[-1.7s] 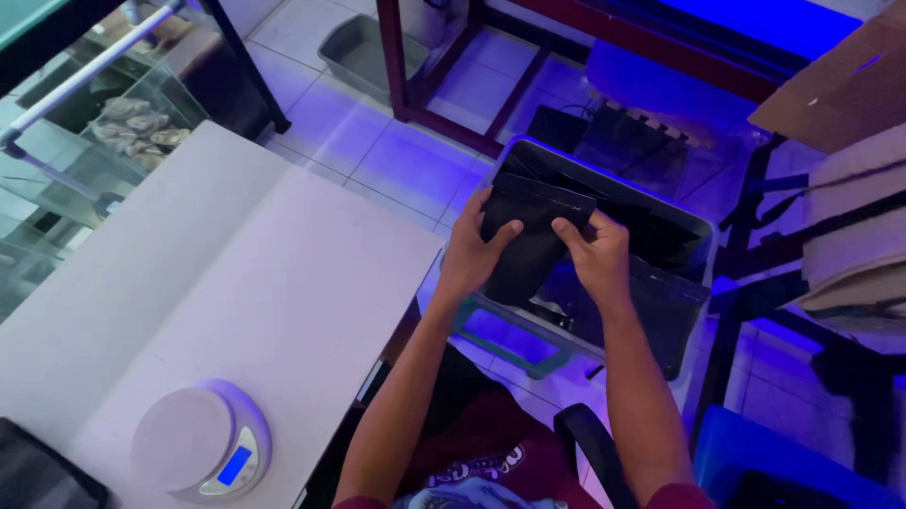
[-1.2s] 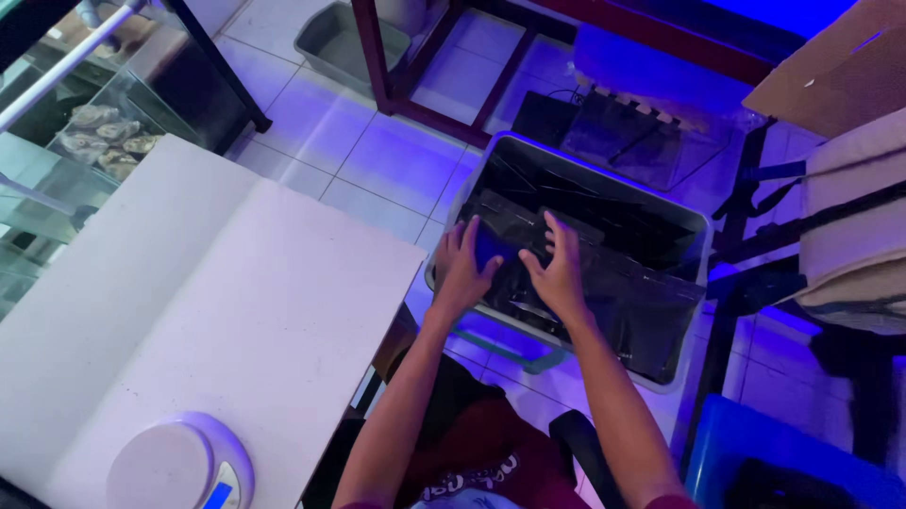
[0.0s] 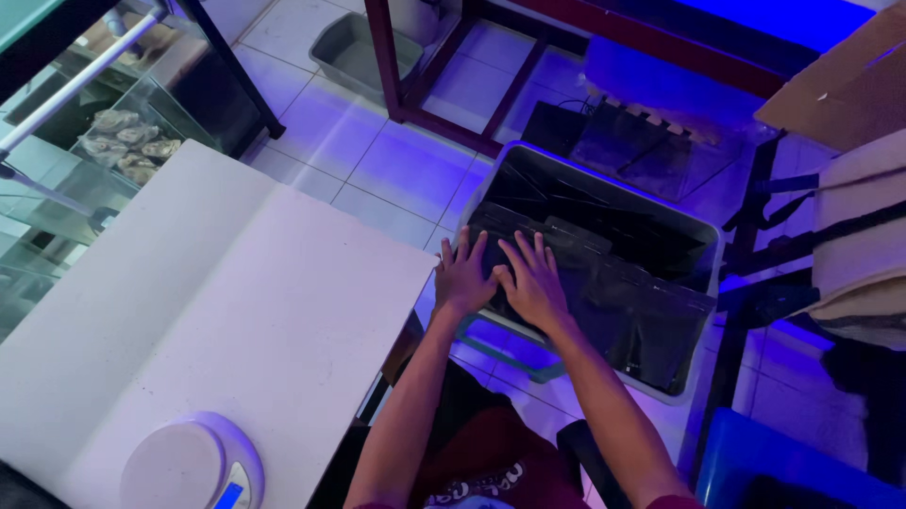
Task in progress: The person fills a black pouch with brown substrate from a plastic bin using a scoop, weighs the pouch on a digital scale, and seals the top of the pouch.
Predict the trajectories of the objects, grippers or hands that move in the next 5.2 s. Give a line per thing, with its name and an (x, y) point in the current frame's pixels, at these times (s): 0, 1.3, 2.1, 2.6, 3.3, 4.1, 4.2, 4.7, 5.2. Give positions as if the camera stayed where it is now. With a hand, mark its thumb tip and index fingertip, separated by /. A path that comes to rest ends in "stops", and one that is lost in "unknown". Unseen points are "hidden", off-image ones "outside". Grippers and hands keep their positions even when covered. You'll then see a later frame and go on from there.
black zip pouch: outside outside outside (31, 505) (22, 446) outside outside outside outside
left hand: (499, 273)/(485, 233) (213, 346)/(200, 319) outside outside outside outside outside outside outside
right hand: (495, 269)/(498, 242) (265, 361)/(241, 278) outside outside outside outside outside outside outside

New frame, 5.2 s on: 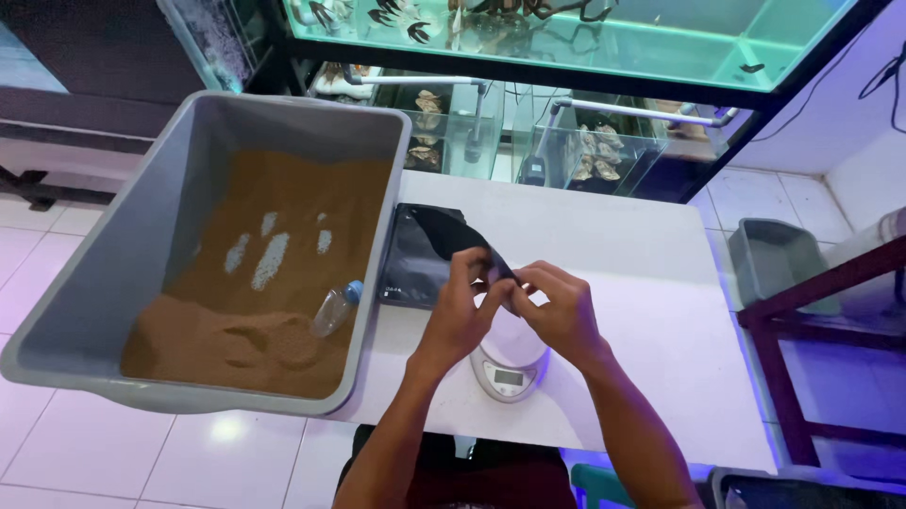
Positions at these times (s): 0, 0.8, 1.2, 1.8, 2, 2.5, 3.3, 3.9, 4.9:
black zip pouch: (463, 242) (446, 266) (491, 242) (504, 241) (526, 242) (512, 270) (530, 277) (534, 285) (481, 223)
left hand: (511, 283)/(490, 257) (499, 292)/(486, 261) (505, 278)/(498, 244) (536, 297)/(545, 258) (482, 261)/(458, 222) (468, 240)/(449, 215) (452, 256)/(463, 255) (463, 255)/(462, 260) (464, 288)/(419, 204)
right hand: (513, 282)/(509, 282) (533, 275)/(524, 270) (521, 311)/(508, 324) (531, 328)/(526, 269) (553, 315)/(560, 256) (541, 352)/(531, 302) (583, 312)/(569, 309) (562, 316)/(567, 309) (506, 273)/(526, 257)

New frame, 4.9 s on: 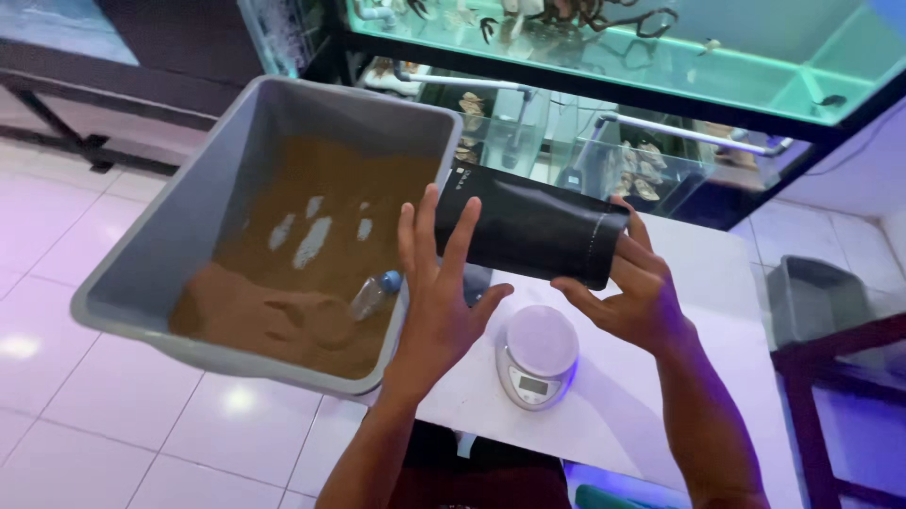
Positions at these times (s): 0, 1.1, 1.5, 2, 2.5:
black zip pouch: (529, 226) (324, 321) (318, 325) (306, 331) (266, 310)
clear bottle scoop with blue cap: (374, 296) (374, 296) (359, 295) (352, 303) (346, 310)
left hand: (507, 289)/(476, 200) (294, 289)/(305, 228) (281, 288)/(294, 227) (272, 292)/(280, 227) (268, 273)/(260, 219)
right hand: (551, 279)/(573, 265) (362, 275)/(350, 263) (381, 326)/(344, 292) (379, 337)/(310, 319) (350, 306)/(304, 302)

